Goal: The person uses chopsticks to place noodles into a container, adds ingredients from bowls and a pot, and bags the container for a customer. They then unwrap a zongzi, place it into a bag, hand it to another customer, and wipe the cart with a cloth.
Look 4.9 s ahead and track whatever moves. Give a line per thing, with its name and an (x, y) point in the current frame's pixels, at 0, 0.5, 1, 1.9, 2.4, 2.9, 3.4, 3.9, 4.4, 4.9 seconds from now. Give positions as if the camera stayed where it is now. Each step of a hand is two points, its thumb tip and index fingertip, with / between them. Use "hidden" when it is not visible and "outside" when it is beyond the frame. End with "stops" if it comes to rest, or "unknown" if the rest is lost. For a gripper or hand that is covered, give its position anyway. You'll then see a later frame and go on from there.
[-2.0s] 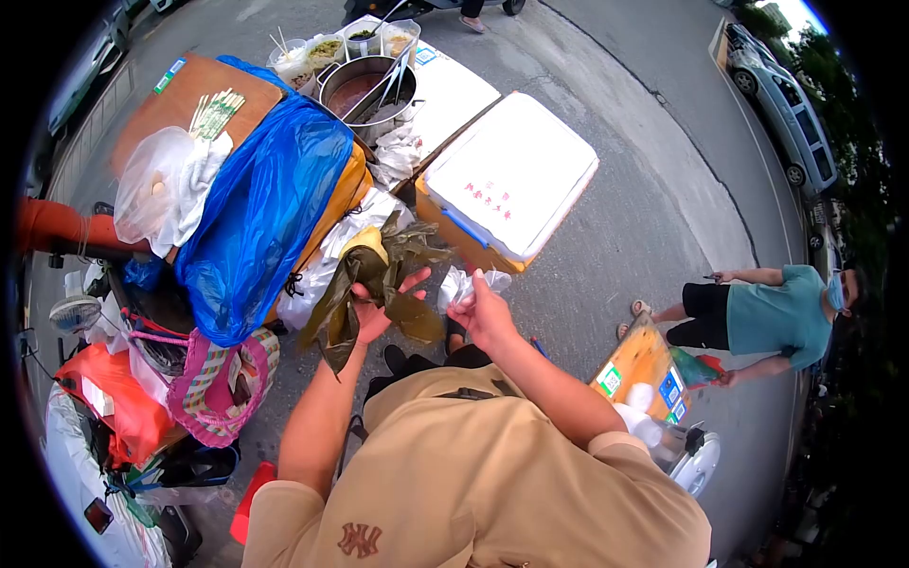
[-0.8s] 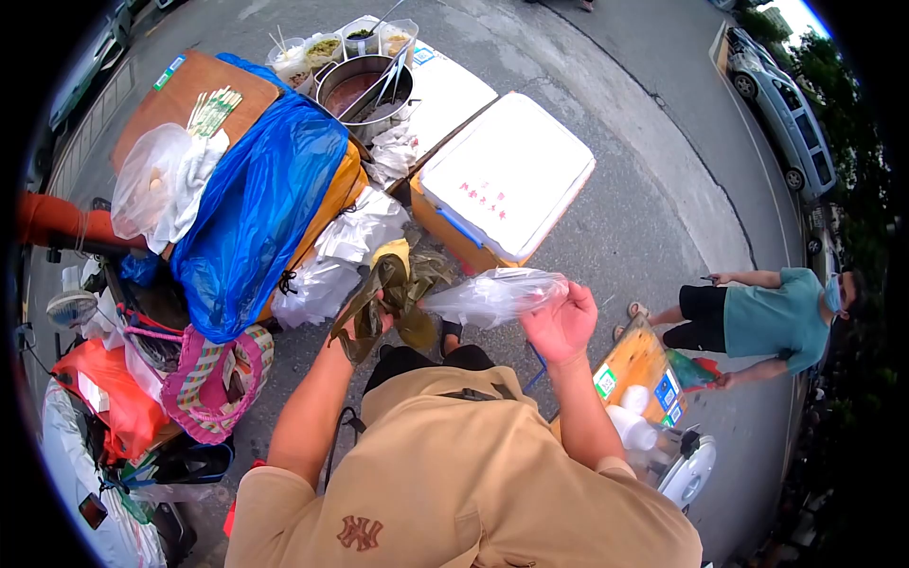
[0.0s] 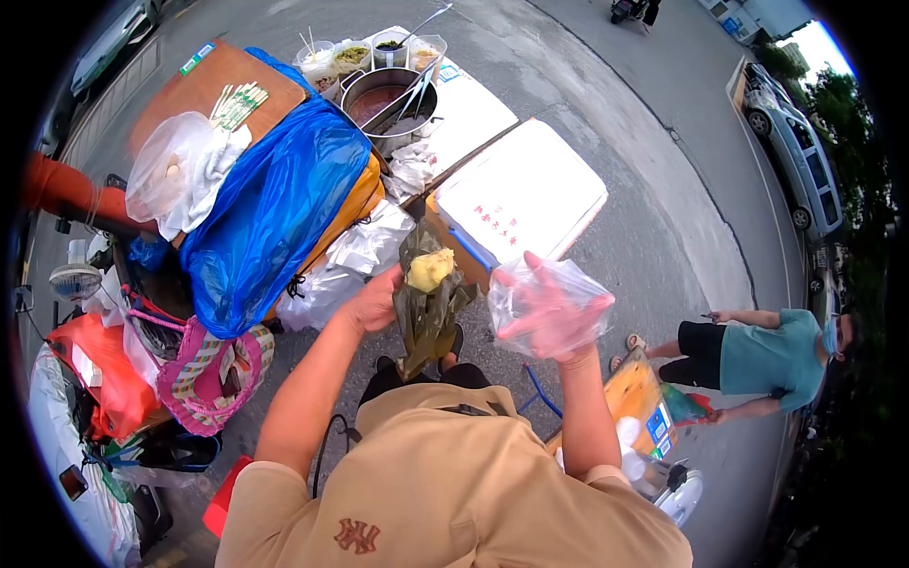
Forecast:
yellow zongzi rice dumpling: (430, 268) (505, 258) (506, 382) (499, 539) outside outside outside outside outside outside
dark green zongzi leaf wrapper: (428, 312) (469, 298) (528, 296) (530, 508) outside outside outside outside outside outside
clear plastic bag: (547, 305) (511, 250) (581, 306) (494, 541) outside outside outside outside outside outside
left hand: (426, 295)/(438, 258) (495, 272)/(514, 245) (584, 283)/(566, 272) (555, 517)/(564, 512) outside outside outside outside outside outside
right hand: (617, 294)/(531, 252) (501, 273)/(507, 259) (568, 298)/(579, 282) (502, 548)/(512, 537) outside outside outside outside outside outside

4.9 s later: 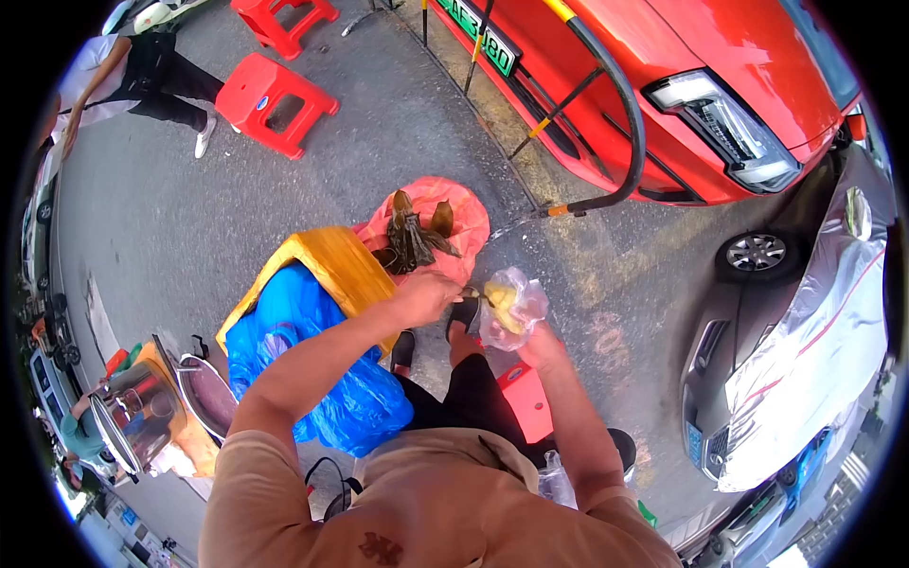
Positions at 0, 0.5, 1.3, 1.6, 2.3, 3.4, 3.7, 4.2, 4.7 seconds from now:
yellow zongzi rice dumpling: (504, 305) (511, 321) outside outside outside outside (208, 567) (211, 564) outside
clear plastic bag: (511, 308) (515, 327) outside outside outside outside outside (211, 566) outside
left hand: (461, 299)/(459, 295) (392, 298)/(411, 255) outside/(262, 567) outside outside/(251, 564) outside outside outside outside
right hand: (517, 306)/(506, 296) (540, 318)/(515, 298) outside outside outside (200, 547)/(203, 547) (199, 544)/(201, 544) (203, 541)/(207, 541) (210, 553)/(214, 551)

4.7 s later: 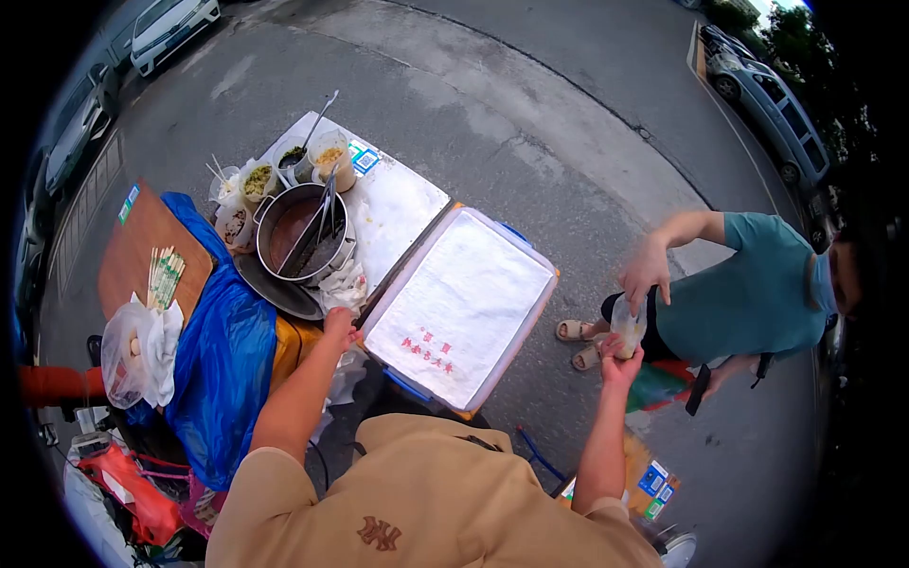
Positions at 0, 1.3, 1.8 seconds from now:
yellow zongzi rice dumpling: (623, 345) (574, 188) (574, 188)
clear plastic bag: (626, 328) (586, 181) (586, 181)
white wiping cloth: (342, 288) (380, 278) (393, 213)
left hand: (354, 309)/(350, 304) (360, 254)/(383, 260) (370, 273)/(374, 265)
right hand: (642, 338)/(629, 323) (358, 269)/(365, 250) (371, 214)/(377, 200)

